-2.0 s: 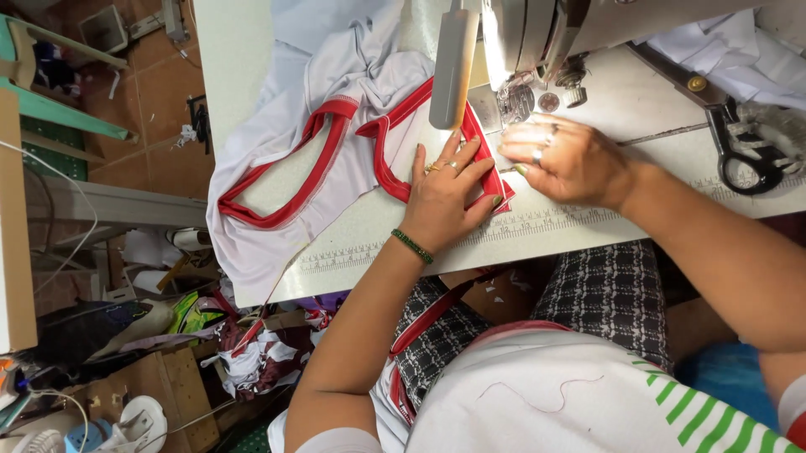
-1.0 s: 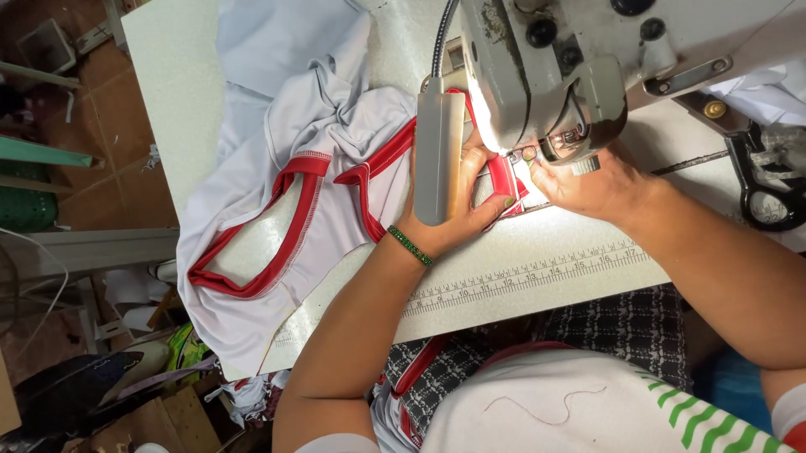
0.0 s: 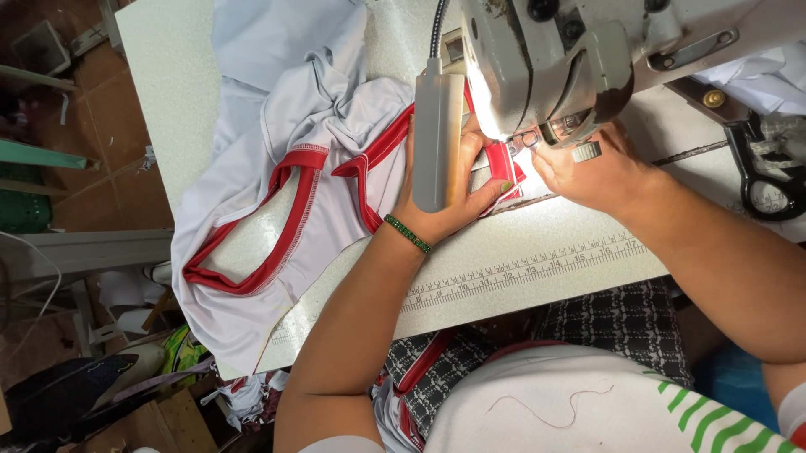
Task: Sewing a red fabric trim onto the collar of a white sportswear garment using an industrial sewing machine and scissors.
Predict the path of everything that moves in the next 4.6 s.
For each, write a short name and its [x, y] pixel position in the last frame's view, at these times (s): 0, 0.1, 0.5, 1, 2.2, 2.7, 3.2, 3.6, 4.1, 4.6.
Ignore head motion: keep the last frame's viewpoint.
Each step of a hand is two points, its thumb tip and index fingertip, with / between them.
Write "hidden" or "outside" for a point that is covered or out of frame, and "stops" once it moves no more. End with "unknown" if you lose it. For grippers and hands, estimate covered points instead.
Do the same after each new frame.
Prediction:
red collar trim loop: [403, 157] [404, 155] [402, 150] [404, 144] [401, 121] [398, 120] [401, 166] [436, 201] stops
left hand: [504, 180]/[483, 144] [506, 176]/[488, 134] [507, 189]/[499, 169] [494, 197]/[498, 171] [473, 159]/[479, 134] [474, 154]/[483, 124] [502, 174]/[478, 146] [494, 179]/[483, 136] stops
right hand: [525, 142]/[535, 139] [538, 152]/[531, 147] [530, 177]/[506, 172] [536, 181]/[511, 176] [546, 153]/[539, 159] [537, 131]/[547, 137] [523, 153]/[514, 144] [515, 177]/[512, 158] [510, 161]/[512, 141] [508, 163]/[511, 150]

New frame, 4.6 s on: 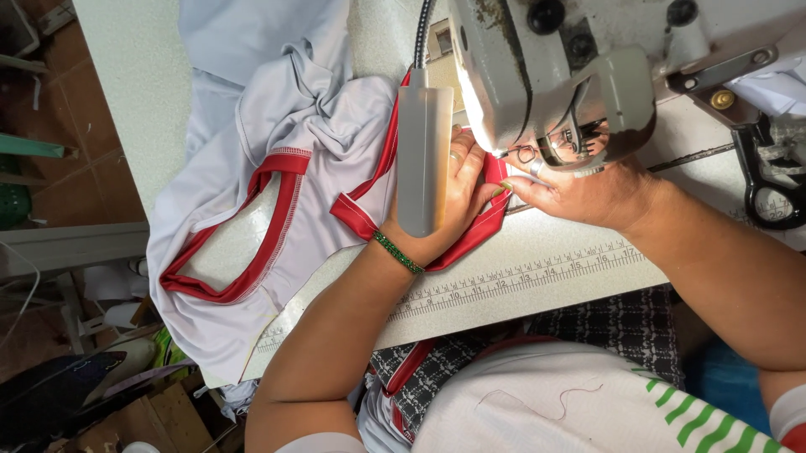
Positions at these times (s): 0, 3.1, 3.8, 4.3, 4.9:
red collar trim loop: [428, 214] [332, 170] [357, 221] [354, 228] [352, 258]
black-handled tailor scissors: [746, 131] [746, 131] [709, 245] [523, 304] [576, 299]
left hand: [493, 189]/[483, 146] [395, 150]/[330, 110] [386, 191]/[378, 185] [389, 195]/[369, 213] [397, 226]/[390, 250]
right hand: [504, 176]/[507, 161] outside [766, 305]/[743, 225] [576, 347]/[514, 285] [608, 364]/[578, 283]

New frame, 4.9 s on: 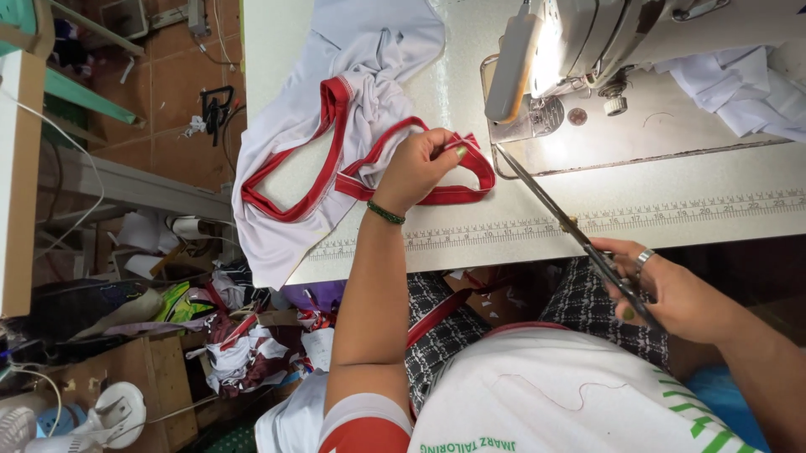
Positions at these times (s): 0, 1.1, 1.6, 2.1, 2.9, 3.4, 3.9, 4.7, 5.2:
red collar trim loop: [422, 170] [428, 188] [435, 187] [446, 207] [440, 196] [507, 228] [443, 208] [493, 248] [522, 266]
black-handled tailor scissors: [589, 249] [591, 250] [597, 251] [594, 244] [706, 139] [696, 113] [706, 105] stops
left hand: [463, 149]/[454, 167] [486, 188]/[468, 202] [477, 173]/[477, 165] [491, 199]/[482, 203] [490, 160]/[485, 173] [529, 175]/[530, 176] [432, 147]/[439, 146] [464, 192]/[459, 190] [510, 241]/[505, 249]
right hand: [610, 310]/[591, 243] [623, 323]/[599, 244] [625, 322]/[604, 248] [631, 319]/[594, 240] [721, 188]/[725, 146] [729, 163]/[720, 130] [739, 157]/[731, 122] [566, 243]/[554, 209] [546, 245]/[536, 237]

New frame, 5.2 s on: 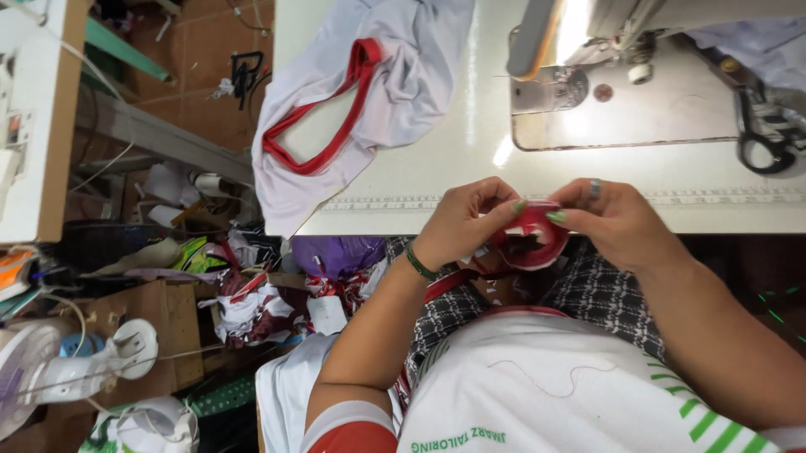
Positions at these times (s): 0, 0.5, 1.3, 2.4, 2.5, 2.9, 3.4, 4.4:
red collar trim loop: [529, 234] [574, 237] [486, 217] [508, 232] [510, 230] [531, 227] [507, 241] [663, 192]
white and red sports jersey: [353, 94] [353, 91] [400, 122] [410, 173] [405, 163] [409, 158] [285, 104] [465, 148]
left hand: [520, 205]/[515, 215] [362, 152]/[362, 151] [418, 211]/[419, 204] [409, 198]/[426, 181] [381, 183]/[389, 164] [294, 143]/[301, 135] outside/[434, 8] [578, 91]/[584, 54]
right hand: [557, 216]/[548, 207] [584, 219]/[566, 216] [491, 140]/[482, 111] [507, 190]/[484, 158] [529, 171]/[523, 171] [524, 183]/[517, 170] [500, 212]/[484, 225] [568, 174]/[613, 152]

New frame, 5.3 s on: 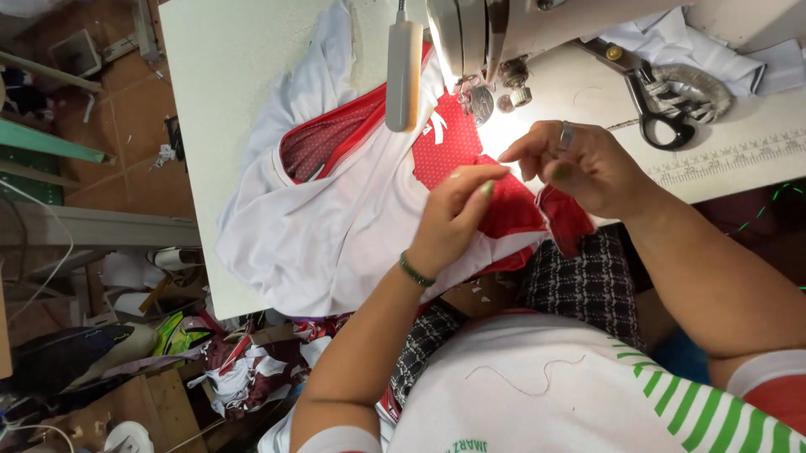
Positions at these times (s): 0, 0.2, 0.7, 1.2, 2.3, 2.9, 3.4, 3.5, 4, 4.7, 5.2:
red collar trim loop: [564, 216] [547, 242] [493, 248] [441, 289] [422, 213] [431, 189] [429, 196] [428, 199] [423, 187] [421, 175] [433, 173]
left hand: [490, 187]/[508, 167] [533, 228]/[540, 252] [491, 244]/[457, 183] [434, 337]/[387, 208] [467, 154]/[444, 155] [464, 145]/[438, 156] [465, 138]/[441, 151] [464, 141]/[461, 151] [434, 101]/[400, 107] [438, 108]/[424, 72] [453, 91]/[438, 101]
right hand: [542, 168]/[506, 157] [575, 187]/[484, 173] [492, 252]/[487, 238] [472, 257]/[451, 249] [491, 170]/[498, 131] [490, 177]/[513, 127] [492, 171]/[477, 153] [488, 176]/[477, 159] [485, 181]/[483, 163] [476, 180]/[473, 158] [487, 180]/[482, 150]

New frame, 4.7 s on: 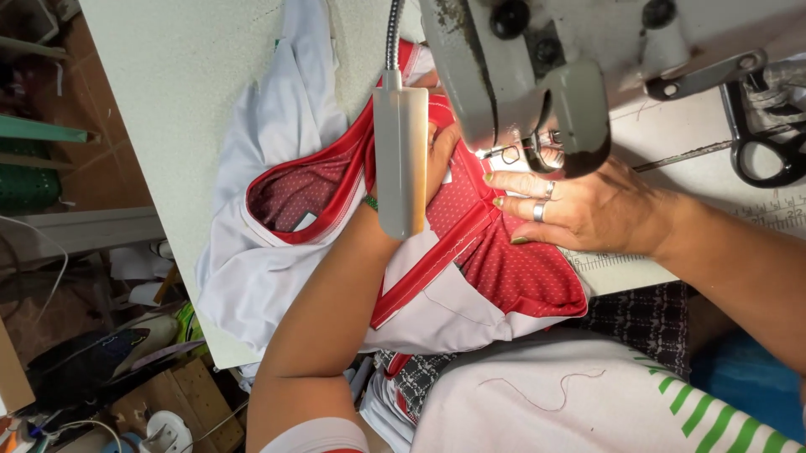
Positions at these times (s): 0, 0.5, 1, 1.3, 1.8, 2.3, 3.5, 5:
red collar trim loop: [435, 220] [450, 207] [457, 197] [447, 181] [419, 153] [432, 153] [378, 98] [375, 71]
white and red sports jersey: [378, 239] [382, 237] [375, 226] [371, 219] [367, 215] [370, 214] [366, 206] [359, 188]
left hand: [453, 122]/[433, 74] [473, 90]/[453, 106] [484, 85]/[470, 78] [493, 82]/[484, 64] [488, 174]/[491, 163] [483, 162]/[480, 166] [471, 166]/[484, 148] [453, 147]/[464, 121]
right hand: [507, 235]/[502, 202] [520, 221]/[513, 184] [526, 216]/[516, 168] [542, 188]/[513, 168] [520, 197]/[524, 115] [527, 199]/[548, 130] [519, 184]/[535, 159] [545, 169]/[552, 74]

